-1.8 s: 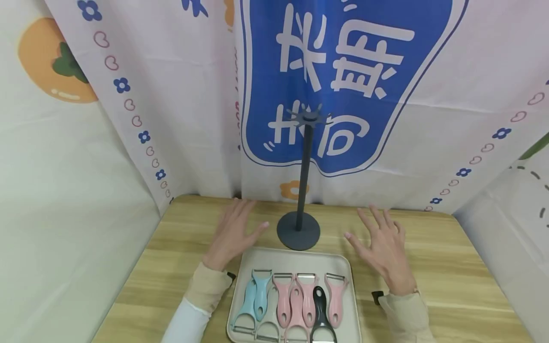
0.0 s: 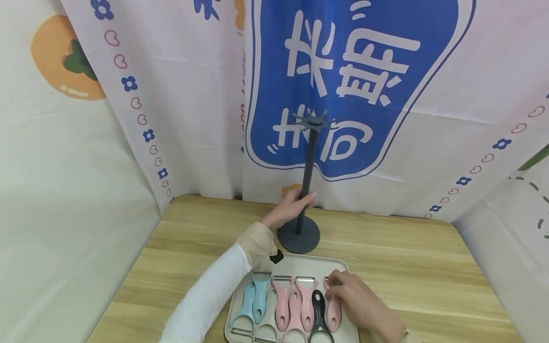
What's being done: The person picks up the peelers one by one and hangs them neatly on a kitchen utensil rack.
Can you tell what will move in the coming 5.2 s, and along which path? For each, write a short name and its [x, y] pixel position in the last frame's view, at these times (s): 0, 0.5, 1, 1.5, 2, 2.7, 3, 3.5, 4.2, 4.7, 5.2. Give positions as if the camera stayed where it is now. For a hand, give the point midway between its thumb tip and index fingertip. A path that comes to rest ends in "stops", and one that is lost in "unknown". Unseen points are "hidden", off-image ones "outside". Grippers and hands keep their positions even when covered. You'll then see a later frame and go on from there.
pink peeler: [334, 305] [334, 304] [333, 293] [331, 262] [333, 241] [340, 206] [336, 198] [336, 175] [331, 157] [323, 152] [321, 152]
right hand: [322, 294] [324, 293] [327, 285] [328, 264] [328, 246] [332, 212] [329, 203] [328, 182] [323, 163] [315, 157] [312, 156]

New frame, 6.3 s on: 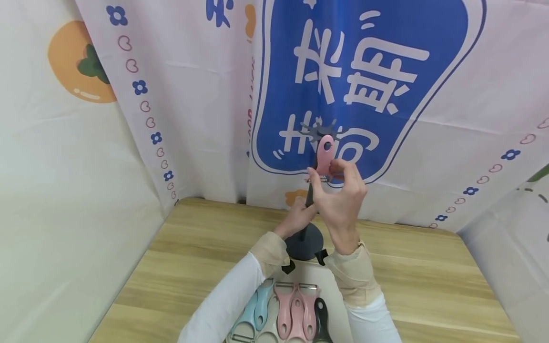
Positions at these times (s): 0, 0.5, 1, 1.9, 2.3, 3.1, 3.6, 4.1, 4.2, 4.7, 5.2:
black peeler: [322, 323] [322, 323] [322, 323] [322, 323] [322, 323] [321, 315] [321, 314] [326, 316] [327, 316] [329, 317] [334, 303]
right hand: [312, 166] [313, 165] [320, 181] [316, 251] [310, 278] [308, 314] [308, 314] [312, 312] [313, 312] [318, 317] [323, 304]

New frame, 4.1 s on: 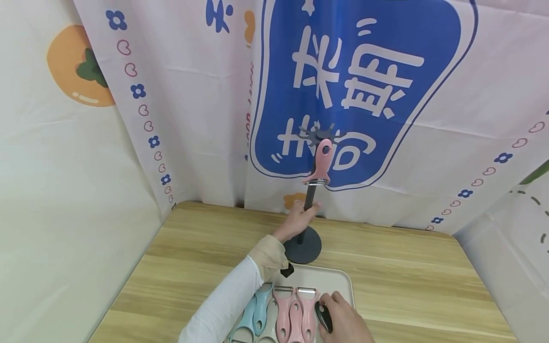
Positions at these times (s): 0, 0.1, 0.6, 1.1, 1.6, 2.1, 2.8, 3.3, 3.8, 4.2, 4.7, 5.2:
black peeler: [325, 319] [326, 319] [328, 320] [333, 306] [338, 282] [343, 257] [352, 231] [356, 210] [360, 191] [358, 181] [352, 167] [350, 165]
right hand: [311, 315] [312, 315] [317, 320] [322, 307] [324, 278] [332, 249] [342, 228] [347, 211] [353, 194] [351, 183] [345, 168] [342, 165]

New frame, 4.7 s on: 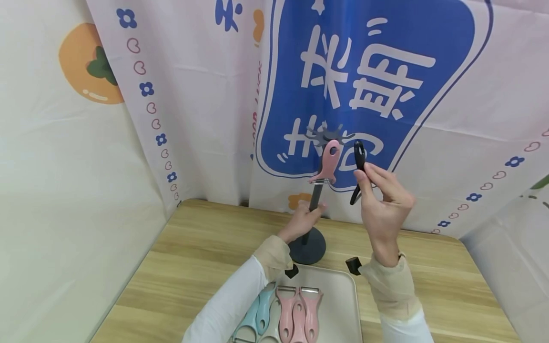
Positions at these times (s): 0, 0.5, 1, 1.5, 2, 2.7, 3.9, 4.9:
black peeler: [360, 168] [358, 166] [352, 165] [347, 164] [344, 163] [340, 162] stops
right hand: [352, 169] [349, 166] [344, 165] [340, 162] [337, 163] [334, 164] [320, 229] [301, 313]

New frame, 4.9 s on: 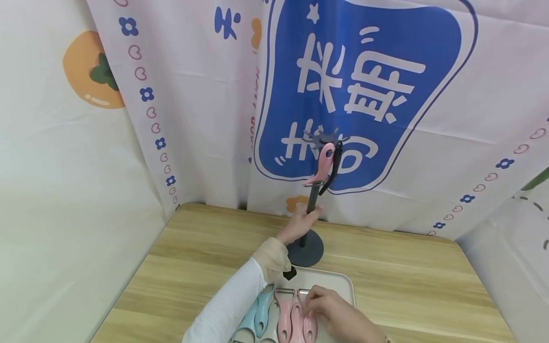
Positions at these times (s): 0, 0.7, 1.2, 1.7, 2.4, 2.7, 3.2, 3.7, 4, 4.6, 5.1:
pink peeler: [309, 319] [309, 318] [310, 318] [311, 318] [311, 307] [311, 291] [320, 259] [331, 235] [341, 214] [363, 184] [362, 168]
right hand: [299, 314] [297, 312] [298, 311] [299, 310] [307, 302] [306, 290] [312, 261] [327, 239] [337, 221] [357, 188] [357, 169]

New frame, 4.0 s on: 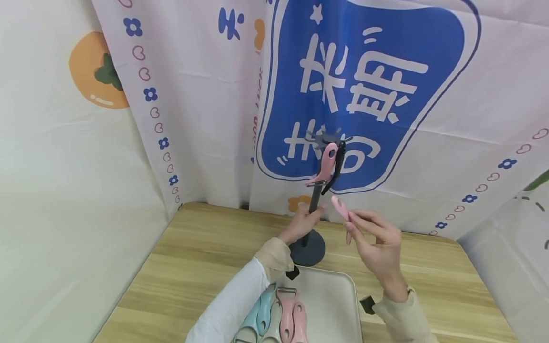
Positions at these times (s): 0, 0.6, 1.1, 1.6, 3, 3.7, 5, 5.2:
pink peeler: [344, 213] [365, 184] [365, 168] [368, 157] [348, 156] [346, 158] stops
right hand: [340, 221] [360, 188] [360, 169] [363, 157] [345, 157] [342, 159] [342, 181] [337, 198]

